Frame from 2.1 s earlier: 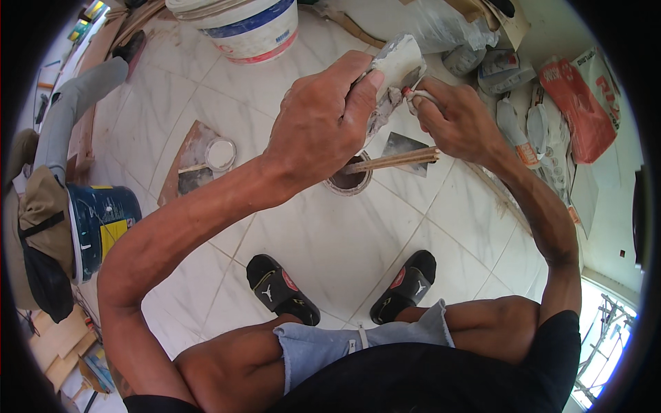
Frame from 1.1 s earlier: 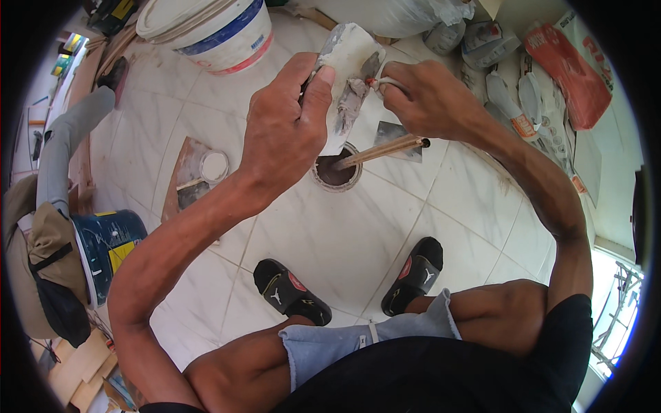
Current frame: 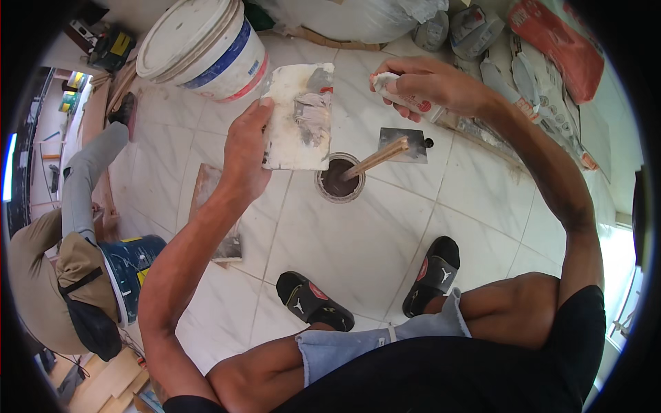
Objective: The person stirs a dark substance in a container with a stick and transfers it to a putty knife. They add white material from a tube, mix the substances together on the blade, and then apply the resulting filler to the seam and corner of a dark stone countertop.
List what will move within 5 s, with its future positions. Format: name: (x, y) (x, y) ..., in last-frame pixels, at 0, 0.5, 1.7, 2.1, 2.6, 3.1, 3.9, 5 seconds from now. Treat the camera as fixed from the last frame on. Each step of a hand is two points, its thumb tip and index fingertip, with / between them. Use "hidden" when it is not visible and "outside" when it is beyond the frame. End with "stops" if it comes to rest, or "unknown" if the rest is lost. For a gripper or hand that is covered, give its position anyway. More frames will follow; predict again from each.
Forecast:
putty-stained white mixing blade: (299, 116) (326, 110) (314, 181) (322, 187) (319, 187) (319, 189) (314, 179) (262, 157)
small hardener tube: (405, 95) (357, 28) (330, 111) (342, 119) (338, 116) (342, 122) (331, 113) (266, 99)
small black tube cap: (429, 142) (429, 142) (412, 98) (358, 85) (352, 95) (358, 107) (347, 97) (274, 86)
left hand: (272, 96)/(290, 93) (287, 83)/(320, 79) (292, 156)/(309, 162) (302, 165)/(318, 171) (296, 164)/(316, 167) (302, 167)/(316, 170) (304, 156)/(315, 160) (240, 135)/(251, 133)
right hand: (389, 85)/(380, 95) (370, 21)/(343, 23) (415, 103)/(410, 98) (371, 89)/(353, 72) (360, 98)/(354, 88) (351, 106)/(374, 111) (341, 91)/(358, 96) (378, 142)/(381, 142)

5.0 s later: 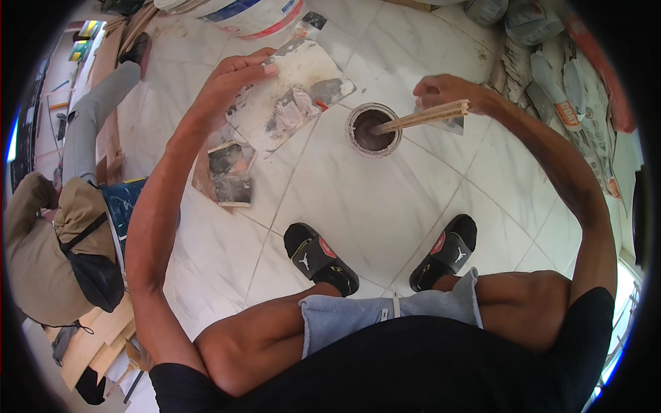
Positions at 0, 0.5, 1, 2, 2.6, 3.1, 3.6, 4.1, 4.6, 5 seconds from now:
putty-stained white mixing blade: (289, 95) (199, 160) (212, 173) (221, 150) (234, 143) (228, 140) (208, 124) (198, 106) outside (401, 80)
small hardener tube: (303, 33) (191, 127) (204, 144) (215, 123) hidden hidden hidden hidden hidden hidden
small black tube cap: (314, 20) (192, 117) (205, 136) (215, 117) (231, 111) hidden hidden hidden hidden hidden
small can of dark filler: (374, 130) (361, 121) (281, 88) stops
wooden stirring stick: (421, 117) (391, 99) (285, 48) stops
round metal can lid: hidden (245, 128) (245, 128) (243, 129) (249, 84) (266, 90) stops
left hand: (267, 68)/(279, 68) (186, 148)/(198, 147) (199, 163)/(209, 163) (207, 144)/(219, 142) (220, 135)/(230, 136) (215, 131)/(224, 132) (188, 117)/(201, 114) (174, 96)/(193, 85) outside (366, 66)/(376, 56)
right hand: (418, 101)/(419, 102) (376, 146)/(371, 126) (303, 120)/(308, 112) (259, 130)/(261, 133) (281, 102)/(277, 97) (302, 110)/(297, 107) (305, 106)/(299, 102) (334, 123)/(329, 118) (453, 116)/(451, 105) (446, 116)/(450, 99)

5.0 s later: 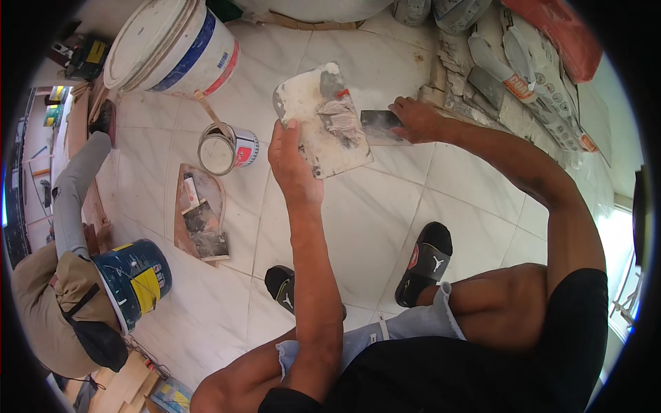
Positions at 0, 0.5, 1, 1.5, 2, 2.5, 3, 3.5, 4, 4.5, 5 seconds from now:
putty-stained white mixing blade: (323, 120) (309, 136) (319, 123) hidden hidden outside outside outside (88, 407) (62, 378) hidden
dark metal scraper blade: (383, 126) (382, 132) (416, 112) hidden hidden hidden outside (108, 398) (77, 359) hidden hidden
left hand: (285, 118)/(295, 102) (282, 137)/(289, 127) (278, 128)/(291, 119) unknown
right hand: (394, 131)/(395, 111) (387, 152)/(382, 114) (404, 105)/(407, 110) unknown

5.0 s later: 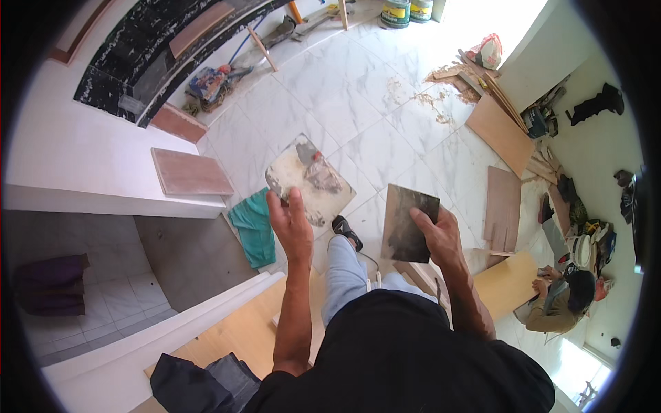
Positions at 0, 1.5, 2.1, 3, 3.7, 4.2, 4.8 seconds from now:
putty-stained white mixing blade: (311, 181) outside outside outside outside outside outside
dark metal scraper blade: (410, 224) outside outside outside outside outside outside
left hand: (287, 191)/(289, 189) outside outside outside outside outside outside
right hand: (414, 214)/(408, 212) outside outside outside outside outside outside

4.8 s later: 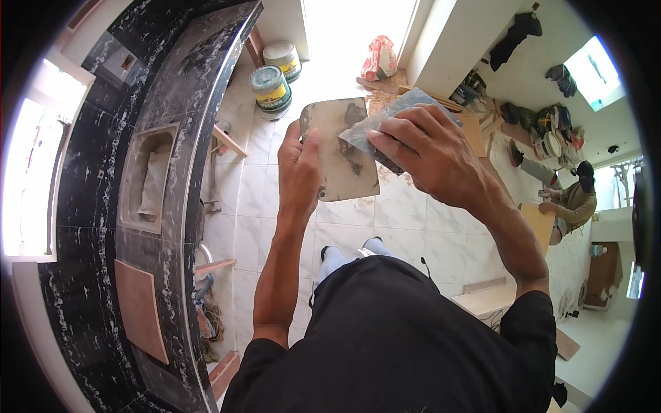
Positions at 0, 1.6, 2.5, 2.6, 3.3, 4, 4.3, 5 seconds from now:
putty-stained white mixing blade: (339, 149) (324, 132) (329, 138) (329, 138) (331, 141) (327, 144) (327, 144) (333, 148)
dark metal scraper blade: (398, 128) (394, 150) (363, 133) (361, 135) (365, 135) (365, 137) (368, 137) (399, 120)
left hand: (315, 128)/(324, 118) (304, 142)/(289, 125) (310, 138)/(300, 123) (309, 139)/(300, 124) (312, 141)/(308, 129) (309, 145)/(305, 133) (308, 143)/(302, 130) (309, 137)/(310, 125)
right hand: (394, 160)/(377, 141) (399, 161)/(388, 129) (382, 151)/(366, 127) (383, 153)/(367, 130) (389, 147)/(371, 128) (393, 144)/(368, 128) (393, 144)/(368, 127) (394, 149)/(370, 139)

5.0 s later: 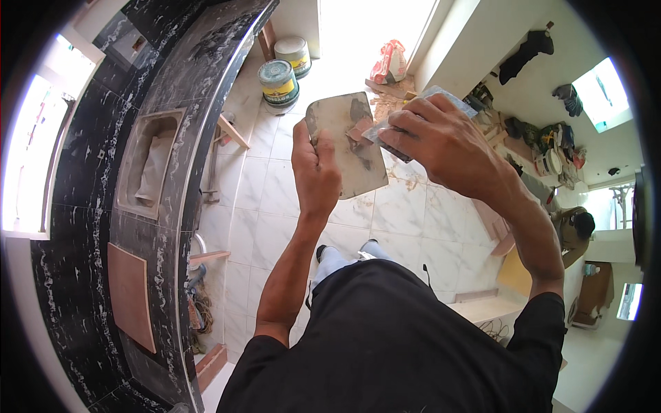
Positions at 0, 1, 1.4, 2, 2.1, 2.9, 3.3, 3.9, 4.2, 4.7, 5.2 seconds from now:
putty-stained white mixing blade: (346, 145) (352, 150) (354, 150) (356, 153) (355, 158) (321, 125) (326, 133) (326, 140) (324, 143) (334, 149) (339, 152)
dark metal scraper blade: (415, 122) (405, 122) (415, 118) (407, 134) (410, 136) (379, 156) (356, 147) (360, 135) (364, 149) (399, 137) (404, 126)
left hand: (323, 131)/(324, 119) (331, 135)/(343, 128) (332, 133)/(343, 125) (334, 139)/(348, 131) (330, 142)/(344, 133) (313, 144)/(289, 124) (312, 141)/(291, 123) (304, 141)/(296, 126) (304, 139)/(300, 127) (311, 138)/(311, 126) (317, 140)/(318, 129)
right hand: (407, 150)/(385, 138) (417, 147)/(389, 134) (425, 148)/(397, 133) (416, 167)/(386, 146) (423, 166)/(396, 148) (380, 167)/(372, 135) (374, 171)/(358, 139) (383, 159)/(363, 137) (383, 160)/(370, 142) (391, 158)/(379, 141) (396, 159)/(382, 148)

